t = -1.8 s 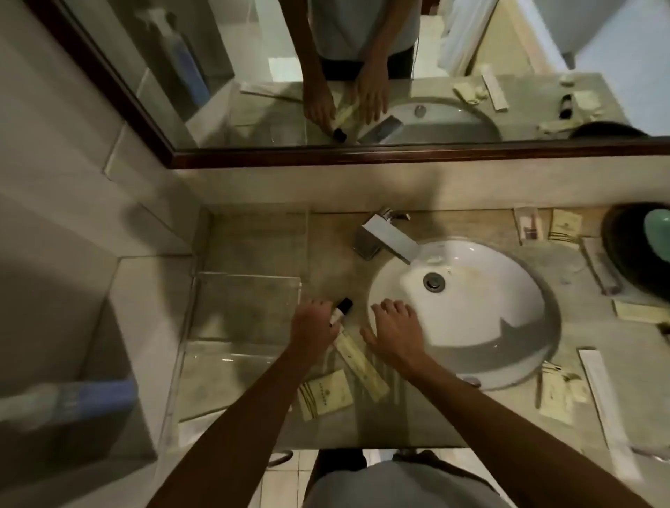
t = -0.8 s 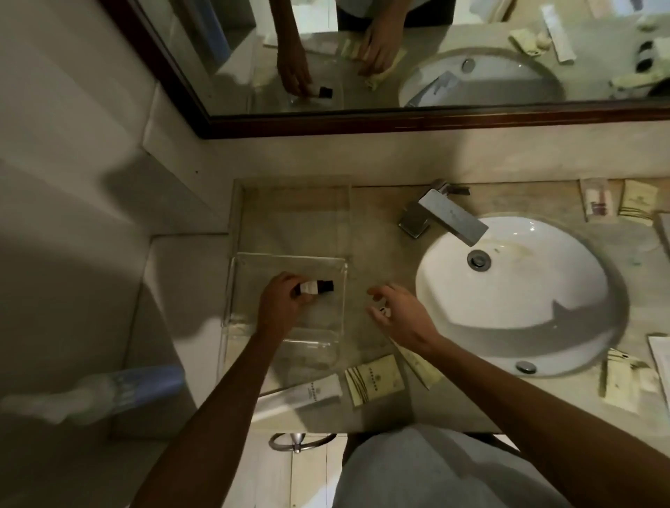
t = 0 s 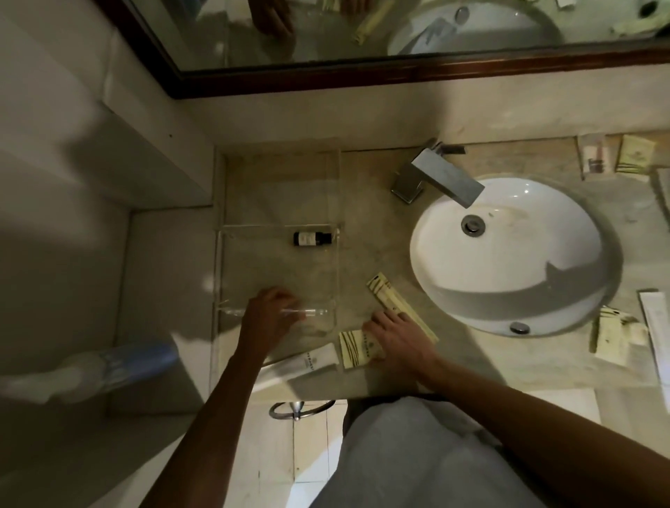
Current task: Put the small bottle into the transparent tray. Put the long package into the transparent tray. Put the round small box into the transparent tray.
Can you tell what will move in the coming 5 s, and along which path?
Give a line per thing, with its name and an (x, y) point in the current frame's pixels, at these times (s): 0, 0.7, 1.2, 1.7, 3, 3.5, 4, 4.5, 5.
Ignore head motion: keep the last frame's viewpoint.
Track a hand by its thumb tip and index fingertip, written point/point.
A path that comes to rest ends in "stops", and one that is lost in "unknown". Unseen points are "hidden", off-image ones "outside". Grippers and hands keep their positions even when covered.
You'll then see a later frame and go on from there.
long yellow package: (402, 308) (411, 302) (413, 307) (281, 282) (276, 288) stops
small round cream box: (638, 333) (638, 333) (638, 333) (638, 333) (638, 333) (661, 320) outside outside outside
left hand: (305, 312)/(294, 305) (391, 321)/(391, 278) (389, 301)/(398, 288) (260, 276)/(259, 276) (627, 345)/(635, 313) outside/(662, 315) outside outside outside
right hand: (368, 360)/(366, 324) (415, 339)/(421, 317) (431, 321)/(437, 306) (349, 279)/(341, 261) outside outside outside outside outside

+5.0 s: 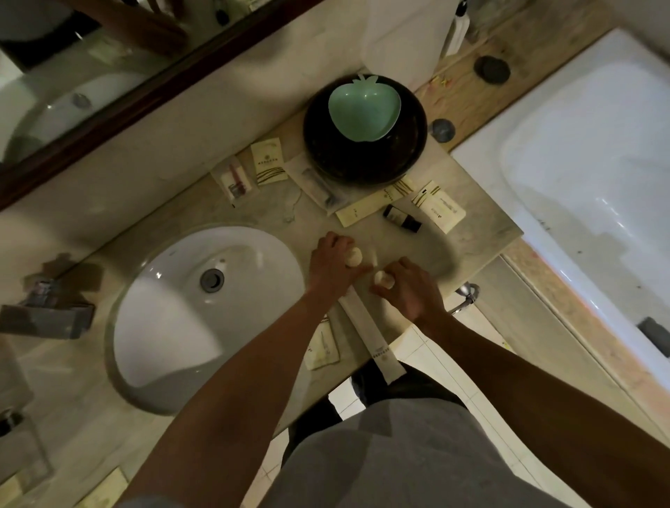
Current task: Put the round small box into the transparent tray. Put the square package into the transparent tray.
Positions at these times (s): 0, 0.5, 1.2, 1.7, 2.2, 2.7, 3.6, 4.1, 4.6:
long yellow package: (373, 203) (384, 196) (251, 279) outside outside outside outside stops
small round cream box: (384, 280) (387, 266) (284, 305) (23, 480) outside (2, 490) (14, 486) stops
square yellow striped package: (105, 492) (105, 492) (105, 492) (105, 492) (105, 492) (105, 492) (109, 488) outside outside
left hand: (367, 262)/(351, 244) (365, 213)/(361, 196) (221, 291)/(218, 292) outside outside outside outside/(81, 491) outside outside
right hand: (373, 290)/(387, 278) (378, 275)/(389, 266) (278, 313)/(291, 296) (34, 487)/(52, 458) outside/(4, 475) (13, 500)/(19, 474) outside/(108, 482) outside outside

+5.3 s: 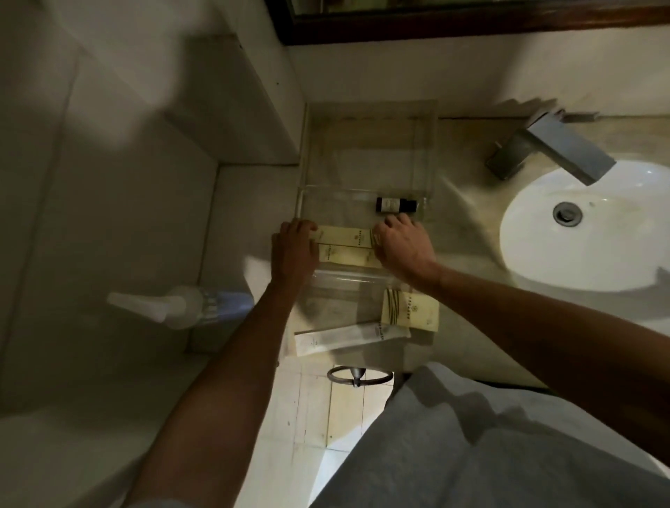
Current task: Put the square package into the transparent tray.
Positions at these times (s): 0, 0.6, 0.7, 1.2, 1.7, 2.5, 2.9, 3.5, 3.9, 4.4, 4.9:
long yellow package: (344, 237) (352, 234) (357, 229) (356, 214) (343, 220) (360, 234) stops
square yellow striped package: (410, 310) (410, 310) (410, 310) (410, 310) (410, 310) (410, 310) (410, 310) (407, 283) (335, 243) (335, 240) (327, 242)
left hand: (311, 242)/(314, 230) (326, 232)/(334, 222) (332, 223)/(340, 215) (348, 228)/(349, 235) (341, 241)/(325, 214) (346, 242)/(354, 222) (406, 299)/(418, 274) (405, 303)/(418, 264) (342, 269)/(349, 224) (331, 262)/(339, 221) (608, 301)/(620, 256)
right hand: (375, 246)/(376, 232) (384, 233)/(378, 230) (383, 232)/(379, 225) (422, 206)/(424, 187) (433, 226)/(438, 202) (431, 243)/(433, 221) (456, 273)/(456, 254) (476, 298)/(474, 283) (484, 293)/(482, 277) (484, 292)/(480, 272) (661, 305)/outside

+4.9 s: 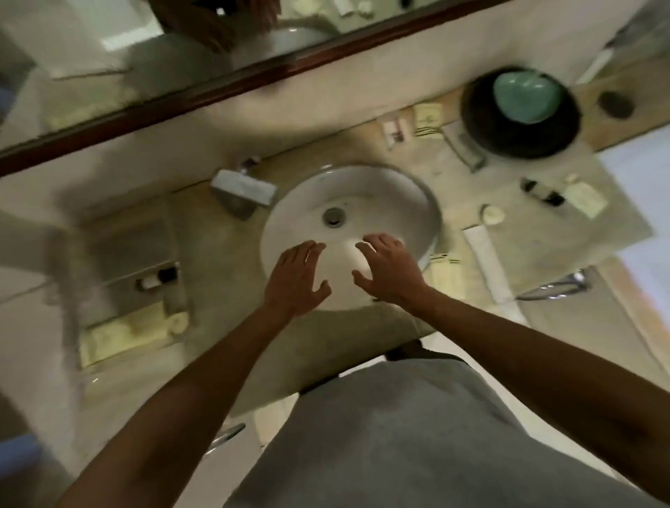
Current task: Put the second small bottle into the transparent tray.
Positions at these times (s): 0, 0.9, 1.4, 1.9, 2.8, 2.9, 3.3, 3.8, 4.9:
small round cream box: (492, 215) (518, 199) (420, 210) (164, 304) (138, 314) (140, 314) (144, 303) (160, 304) (165, 301)
small dark bottle with white label: (542, 192) (560, 179) (466, 194) (184, 287) (165, 295) (163, 295) (152, 302) (170, 305) (183, 306)
left hand: (326, 285)/(320, 248) (498, 215)/(498, 208) (416, 226)/(411, 206) (189, 308)/(180, 289) (149, 317)/(144, 296) (152, 320)/(149, 294) (163, 312)/(152, 290) (181, 324)/(176, 310) (162, 312)/(159, 298)
right hand: (356, 272)/(362, 249) (540, 206)/(547, 204) (444, 218)/(448, 207) (210, 297)/(208, 282) (194, 303)/(195, 283) (191, 302)/(193, 283) (179, 310)/(180, 291) (190, 314)/(191, 297) (194, 315)/(195, 299)

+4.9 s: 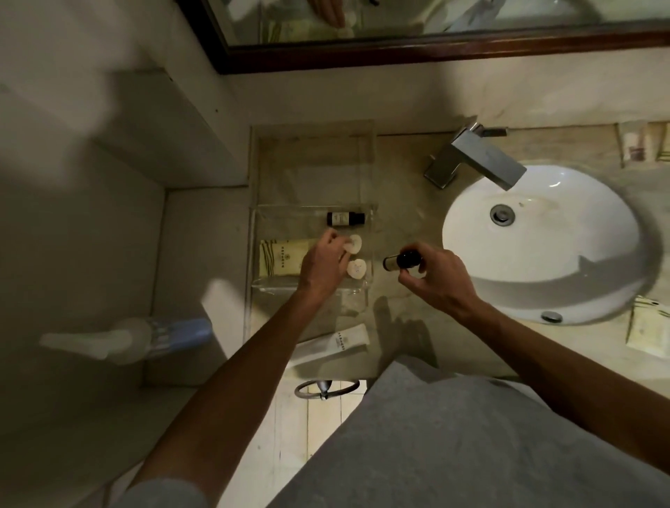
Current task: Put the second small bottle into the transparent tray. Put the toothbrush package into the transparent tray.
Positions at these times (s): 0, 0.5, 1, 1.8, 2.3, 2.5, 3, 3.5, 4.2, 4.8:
small dark bottle with white label: (403, 261) (369, 237) (348, 233) stops
small clear packet of cotton swabs: (635, 145) (635, 145) (635, 145) (635, 145) (635, 145) (635, 145) (635, 145) (652, 184) (642, 174) (641, 193)
left hand: (349, 254)/(348, 239) (341, 247)/(339, 223) (318, 260)/(323, 241) (333, 227)/(323, 214) (459, 243)/(461, 212) (590, 268)/(592, 236) outside (664, 209)/(655, 191) (657, 180)/(648, 169) (655, 215)/(656, 173)
right hand: (399, 271)/(402, 256) (369, 248)/(369, 231) (354, 241)/(355, 223) (356, 236)/(356, 216) (476, 233)/(482, 216) (615, 246)/(615, 240) outside outside outside outside

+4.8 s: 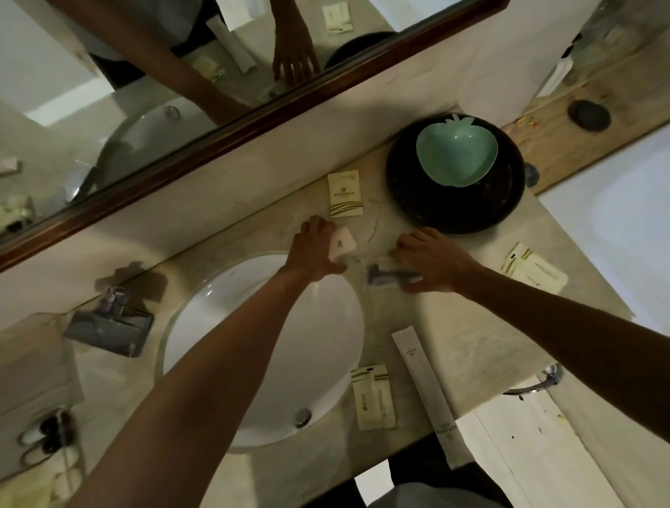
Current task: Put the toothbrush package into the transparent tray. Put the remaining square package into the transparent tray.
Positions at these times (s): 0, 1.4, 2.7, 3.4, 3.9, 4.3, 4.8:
small clear packet of cotton swabs: (340, 243) outside (9, 455) hidden hidden hidden hidden
long translucent toiletry packet: (393, 275) outside hidden outside outside outside hidden
square yellow striped package: (373, 397) (373, 397) (373, 397) (373, 397) (387, 398) (392, 285) (382, 276)
left hand: (346, 269)/(333, 227) outside outside (302, 406)/(316, 373) (368, 390)/(380, 370) (372, 325)/(373, 283) (361, 230)/(351, 202)
right hand: (403, 290)/(394, 256) outside (39, 458)/(33, 440) (335, 381)/(328, 366) (416, 372)/(411, 352) (436, 311)/(435, 292) (398, 291)/(391, 255)

